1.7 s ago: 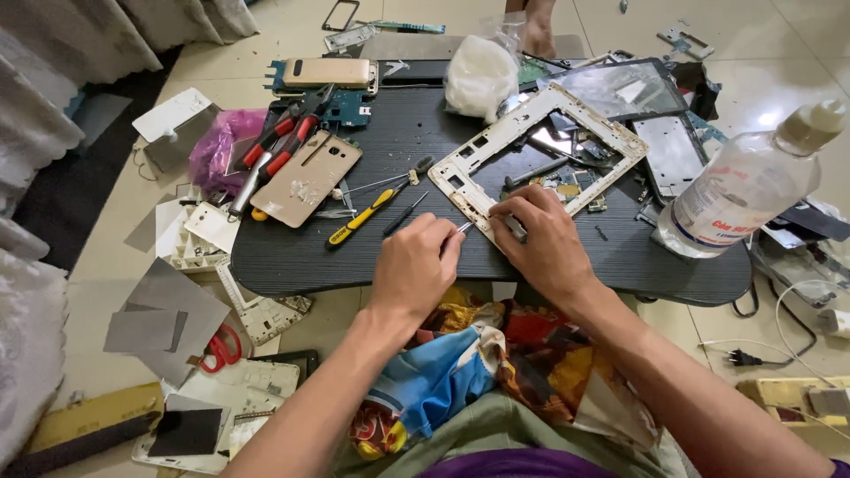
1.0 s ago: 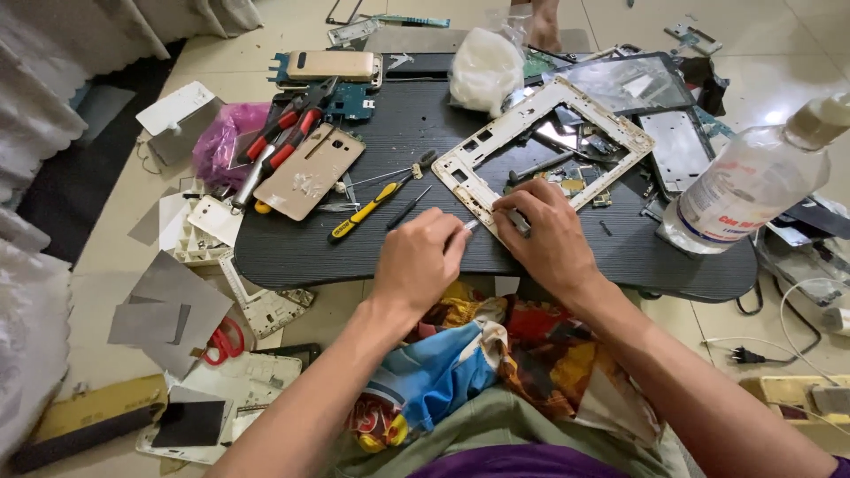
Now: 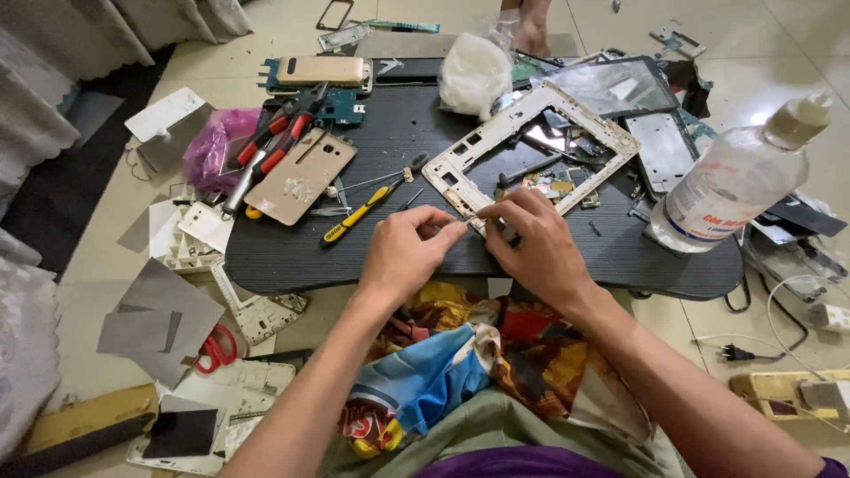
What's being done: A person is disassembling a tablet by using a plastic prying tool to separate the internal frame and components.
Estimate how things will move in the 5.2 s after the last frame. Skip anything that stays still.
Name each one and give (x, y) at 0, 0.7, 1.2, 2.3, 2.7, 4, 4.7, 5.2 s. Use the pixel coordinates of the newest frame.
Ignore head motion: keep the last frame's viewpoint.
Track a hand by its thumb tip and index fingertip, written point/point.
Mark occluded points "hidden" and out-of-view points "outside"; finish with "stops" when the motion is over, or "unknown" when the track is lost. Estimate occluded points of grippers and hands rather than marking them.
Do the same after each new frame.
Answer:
thin flat prying tool: (441, 226) (427, 209) (423, 213) (422, 226) (421, 227) (419, 220) (422, 222) (426, 228)
left hand: (460, 230)/(457, 229) (455, 203)/(446, 192) (469, 215)/(460, 205) (455, 221)/(445, 223) (455, 221)/(445, 222) (456, 219)/(446, 213) (454, 216)/(446, 216) (461, 220)/(454, 222)

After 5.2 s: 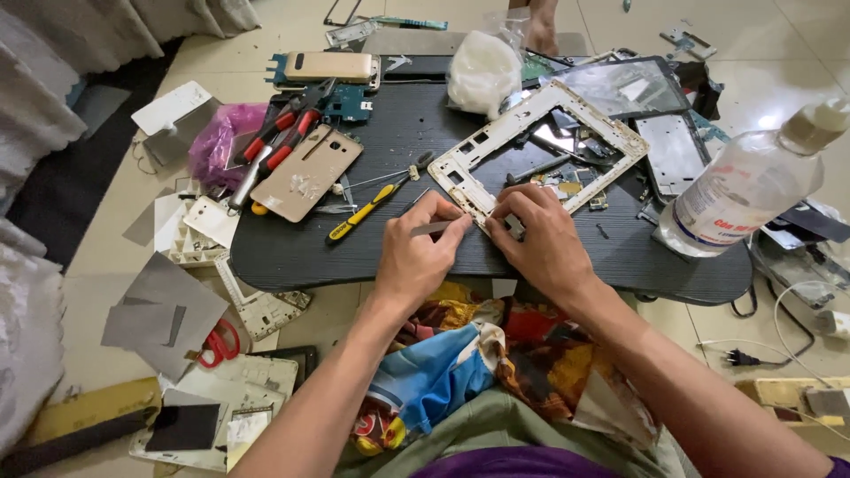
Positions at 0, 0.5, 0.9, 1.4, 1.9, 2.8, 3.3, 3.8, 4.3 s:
right hand: (489, 220)/(498, 219) (488, 221)/(498, 221) (489, 222)/(499, 220) (490, 220)/(498, 219) (489, 221)/(497, 218) (477, 235)/(492, 219) stops

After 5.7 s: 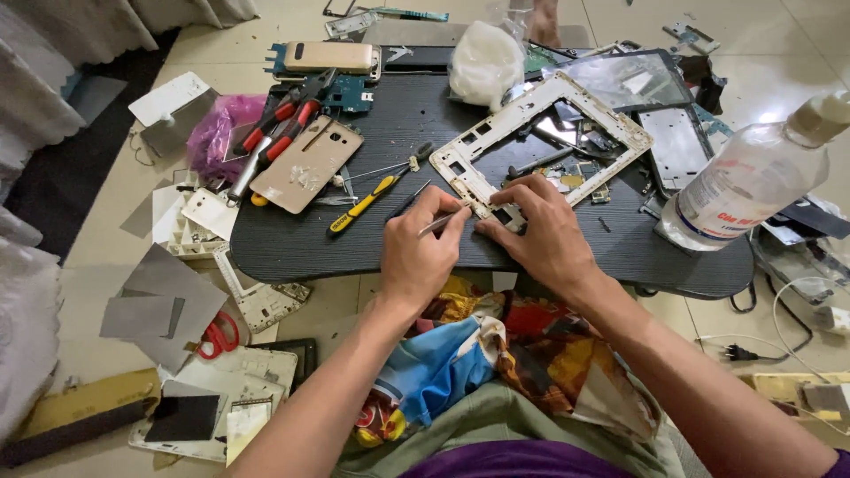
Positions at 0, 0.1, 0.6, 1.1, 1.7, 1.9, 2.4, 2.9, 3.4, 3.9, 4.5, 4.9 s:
thin flat prying tool: (440, 222) (439, 224) (425, 209) (428, 209) (434, 218) (443, 227) (451, 223) (439, 210) (437, 214) (446, 224) (439, 215) (439, 213)

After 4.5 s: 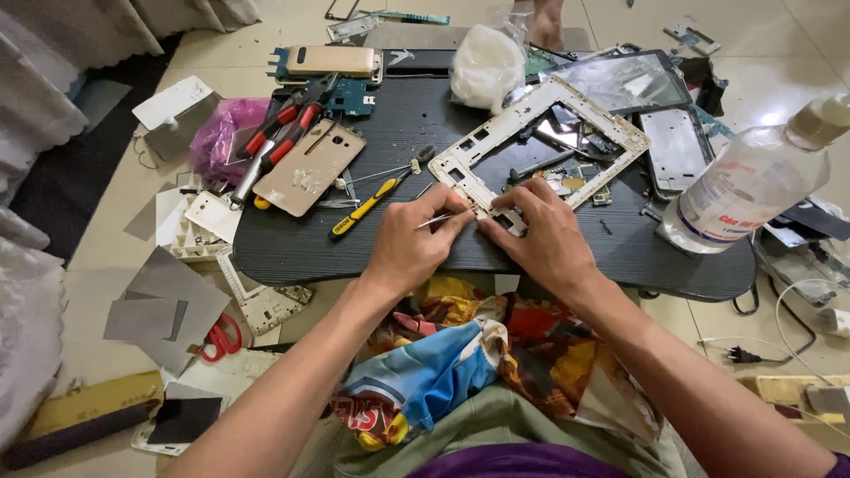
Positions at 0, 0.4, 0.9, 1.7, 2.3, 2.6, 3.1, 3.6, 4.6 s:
thin flat prying tool: (438, 219) (439, 217) (444, 222) (431, 205) (428, 203) (423, 202) stops
left hand: (468, 214)/(465, 218) (475, 212)/(469, 214) (481, 219)/(475, 220) (476, 211)/(466, 210) (476, 209)/(465, 209) (472, 207)/(460, 203) (474, 210)/(462, 204) (472, 209)/(460, 204) (463, 200)/(448, 200)
right hand: (487, 222)/(498, 204) (485, 224)/(497, 207) (488, 222)/(496, 205) (486, 225)/(489, 212) (482, 223)/(494, 219) (482, 224)/(491, 217) (483, 222)/(495, 221) (482, 223)/(495, 221) (481, 225)/(499, 206)

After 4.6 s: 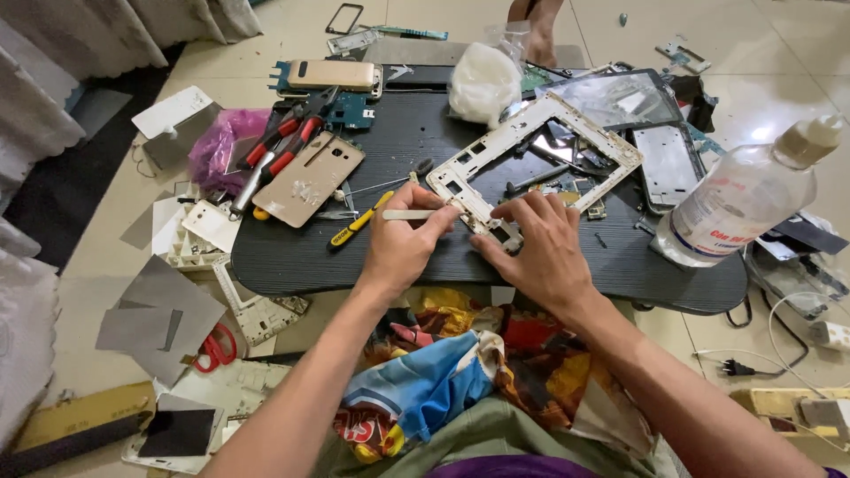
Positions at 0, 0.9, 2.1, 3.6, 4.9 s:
thin flat prying tool: (416, 214) (443, 235) (443, 232) (424, 217) (463, 260)
left hand: (461, 212)/(446, 212) (473, 226)/(466, 227) (472, 224)/(466, 228) (474, 221)/(462, 217) (478, 245)/(479, 251)

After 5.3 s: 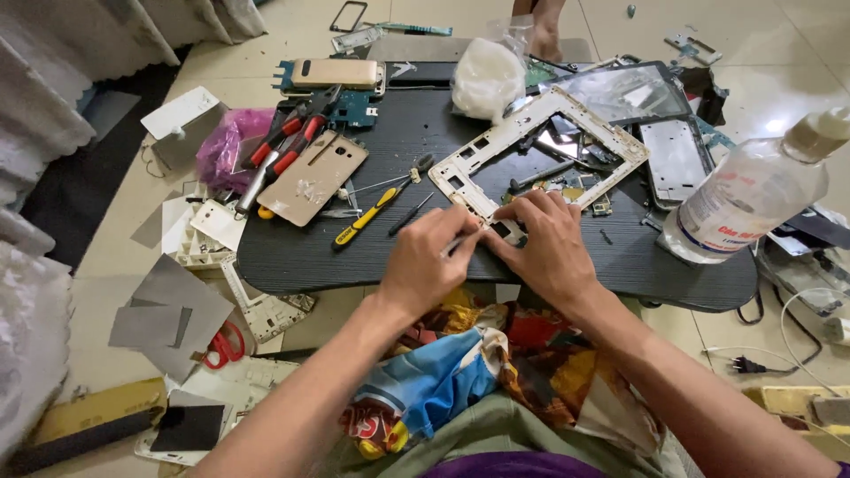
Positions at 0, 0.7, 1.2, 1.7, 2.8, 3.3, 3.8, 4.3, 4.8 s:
thin flat prying tool: (457, 243) (421, 211) (423, 211) (422, 212) (430, 216) (440, 224) (425, 209) (438, 217) (443, 227)
left hand: (479, 235)/(475, 237) (470, 209)/(456, 207) (454, 203)/(447, 201) (456, 204)/(447, 204) (460, 205)/(458, 211) (471, 217)/(461, 220) (457, 201)/(450, 205) (468, 209)/(460, 210) (469, 221)/(464, 221)

